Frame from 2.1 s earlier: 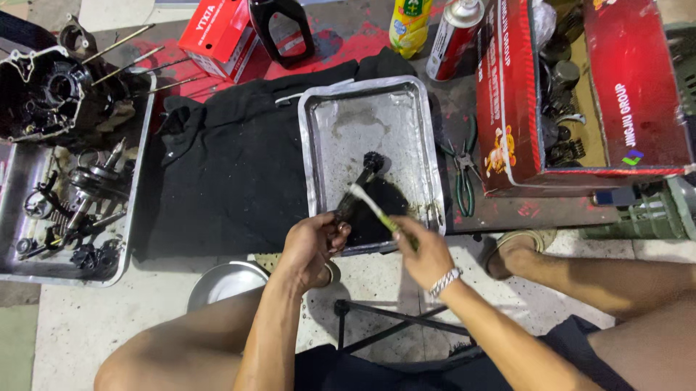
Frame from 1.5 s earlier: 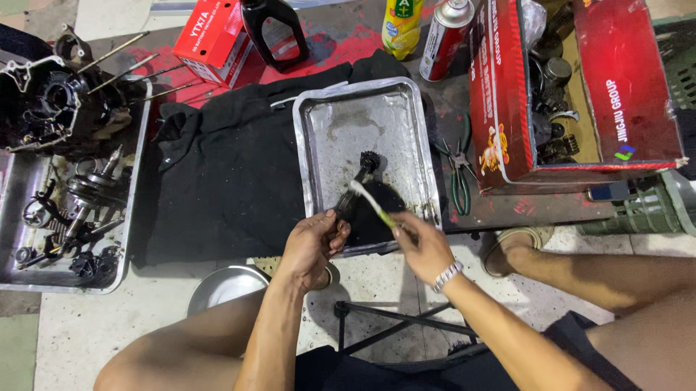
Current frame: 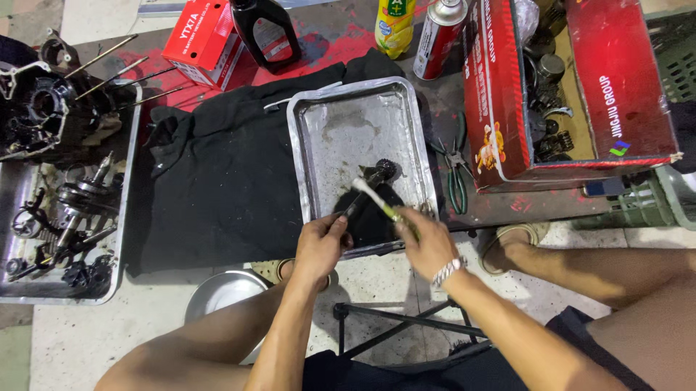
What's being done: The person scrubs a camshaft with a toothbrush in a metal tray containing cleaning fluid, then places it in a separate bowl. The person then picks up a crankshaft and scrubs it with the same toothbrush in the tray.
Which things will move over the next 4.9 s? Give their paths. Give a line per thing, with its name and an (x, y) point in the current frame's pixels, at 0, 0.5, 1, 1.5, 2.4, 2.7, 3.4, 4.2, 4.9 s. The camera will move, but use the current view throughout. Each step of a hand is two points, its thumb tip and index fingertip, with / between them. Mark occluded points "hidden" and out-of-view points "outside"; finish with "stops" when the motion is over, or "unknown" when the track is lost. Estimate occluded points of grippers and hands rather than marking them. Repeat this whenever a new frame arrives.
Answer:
green and white toothbrush: (385, 207) (398, 219) (399, 227) (392, 215) (367, 236) (366, 242) (420, 211) (386, 225) (403, 216)
left hand: (344, 216)/(353, 223) (350, 220)/(344, 232) (332, 212)/(340, 236) (341, 218)/(339, 239) (329, 219)/(344, 234) (331, 217)/(344, 231) (337, 216)/(343, 239) (341, 218)/(343, 235) (348, 226)/(341, 230)
right hand: (400, 226)/(395, 209) (413, 241)/(411, 223) (414, 242)/(409, 224) (400, 237)/(396, 218) (389, 250)/(382, 232) (388, 256)/(379, 240) (425, 220)/(425, 205) (404, 243)/(399, 228) (418, 235)/(416, 216)

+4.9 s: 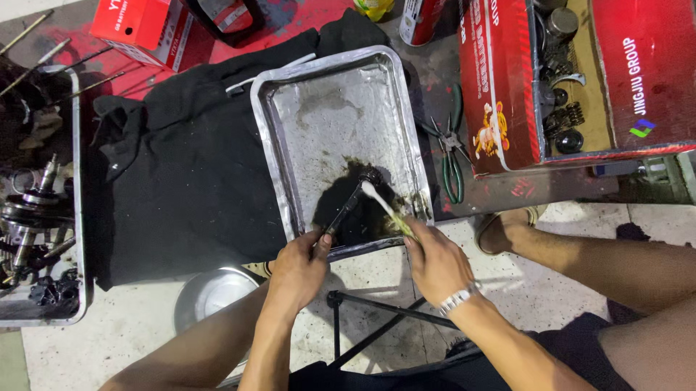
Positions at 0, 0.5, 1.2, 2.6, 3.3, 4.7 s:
dark geared camshaft: (349, 204) (344, 202) (344, 201) (334, 205) (301, 215) (362, 184)
green and white toothbrush: (391, 213) (376, 199) (385, 205) (381, 210) (358, 256) (358, 256)
left hand: (327, 235)/(321, 235) (325, 228)/(322, 243) (321, 224)/(324, 246) (309, 225)/(327, 241) (286, 236)/(307, 252) (298, 192)/(301, 189)
right hand: (409, 238)/(406, 215) (394, 229)/(393, 205) (402, 233)/(400, 211) (397, 233)/(394, 211) (411, 232)/(432, 203) (383, 184)/(378, 189)

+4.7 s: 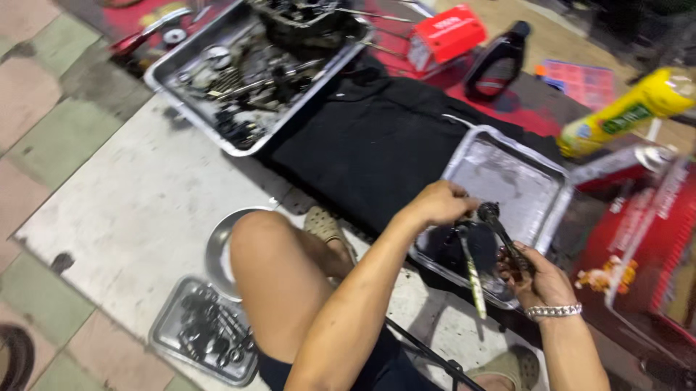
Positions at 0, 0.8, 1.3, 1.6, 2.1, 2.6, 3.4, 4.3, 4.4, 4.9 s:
dark geared camshaft: (503, 237) (519, 258) (511, 248) (493, 239) (434, 209) (326, 207) (588, 264) (556, 280) (546, 270) (520, 241)
small rectangular metal tray: (495, 213) (494, 224) (469, 209) (404, 165) (397, 162) stops
round steel bowl: (226, 252) (226, 252) (226, 252) (226, 252) (226, 252) (267, 258) (327, 160) (520, 258) (522, 260) (541, 245)
left hand: (475, 205)/(467, 206) (439, 209)/(428, 201) (404, 194)/(403, 178) (345, 155)/(340, 139) (307, 146)/(298, 138) (223, 267)/(220, 261) (231, 118)/(230, 97) (457, 229)/(448, 226) (461, 232)/(450, 225) (490, 204)/(482, 192)
right hand: (521, 248)/(511, 248) (522, 274)/(511, 275) (513, 268)/(499, 267) (493, 261)/(481, 262) (445, 232)/(437, 232) (357, 222)/(352, 229) (606, 305)/(585, 298) (540, 301)/(534, 304) (530, 284)/(526, 287) (534, 324)/(534, 316)

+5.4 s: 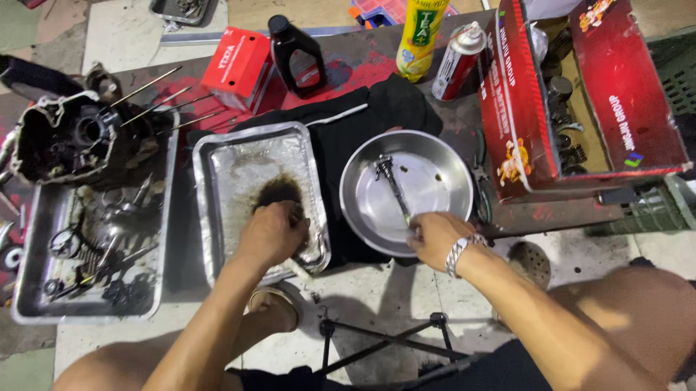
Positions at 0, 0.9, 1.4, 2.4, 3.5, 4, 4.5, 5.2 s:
small rectangular metal tray: (261, 202) (261, 202) (261, 202) (261, 202) (266, 219) (274, 218) (266, 217) (266, 217)
round steel bowl: (407, 193) (394, 199) (403, 202) (406, 211) stops
red-handled needle-nose pliers: (378, 151) (378, 151) (378, 151) (382, 153) (326, 143) hidden hidden hidden
left hand: (307, 222)/(295, 213) (339, 257)/(334, 244) (329, 252)/(321, 243) (274, 186)/(264, 180) (253, 146)/(252, 131) (248, 136)/(250, 120) (243, 207)/(241, 192) (253, 253)/(249, 233)
right hand: (413, 243)/(416, 230) (400, 254)/(400, 234) (391, 255)/(393, 238) (398, 139)/(395, 132) (334, 136)/(333, 131) (356, 144)/(353, 128) (460, 200)/(460, 182) (426, 264)/(424, 248)

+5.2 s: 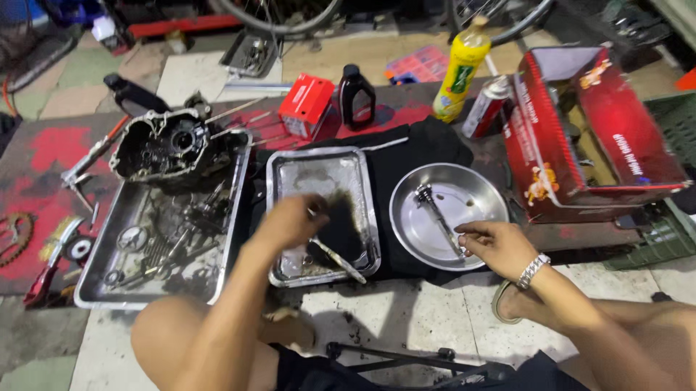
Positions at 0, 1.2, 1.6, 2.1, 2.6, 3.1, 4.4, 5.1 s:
green and white toothbrush: (338, 260) (311, 238) (315, 245) (322, 249) (320, 250) (326, 249) (348, 251) (347, 250)
steel crankshaft: (200, 217) (200, 217) (200, 217) (192, 214) (197, 214) (183, 212) (332, 218) (328, 221)
left hand: (325, 220)/(320, 207) (274, 243)/(273, 240) (204, 256)/(172, 255) (199, 247)/(186, 254) (195, 231)/(209, 246) (180, 235)/(197, 246) (324, 250)/(313, 252) (299, 260)/(302, 245)
right hand: (464, 241)/(461, 231) (309, 258)/(311, 247) (316, 258)/(319, 246) (333, 264)/(336, 250) (337, 266)/(339, 251) (342, 265)/(344, 256) (352, 272)/(359, 259) (355, 266)/(363, 255)

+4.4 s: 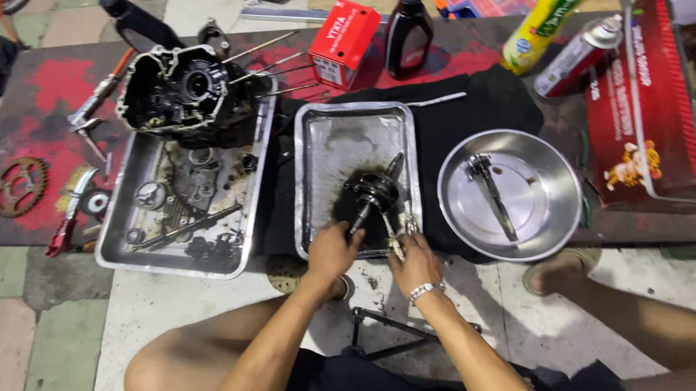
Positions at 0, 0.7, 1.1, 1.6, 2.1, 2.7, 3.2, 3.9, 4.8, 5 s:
dark geared camshaft: (493, 195) (493, 195) (493, 195) (490, 193) (526, 195) (518, 187) (476, 202) (468, 201) (485, 222) (511, 191)
green and white toothbrush: (393, 236) (393, 239) (414, 258) stops
small metal washer: hidden hidden (334, 211) (344, 199) (478, 215) hidden hidden hidden hidden hidden
left hand: (362, 230)/(349, 229) (332, 236)/(335, 219) (339, 214)/(338, 205) (347, 200)/(342, 193) (474, 227)/(472, 208) (483, 216)/(475, 197) (465, 214)/(458, 196) (467, 209)/(469, 188) (482, 237)/(474, 238) (508, 214)/(493, 222)
right hand: (393, 255)/(401, 239) (398, 251)/(408, 237) (460, 228)/(469, 214) (485, 197)/(494, 194) (533, 188)/(523, 190) (510, 201)/(501, 195) (528, 195)/(508, 180) (502, 198)/(476, 209) (522, 185)/(536, 183) (528, 183)/(539, 170)

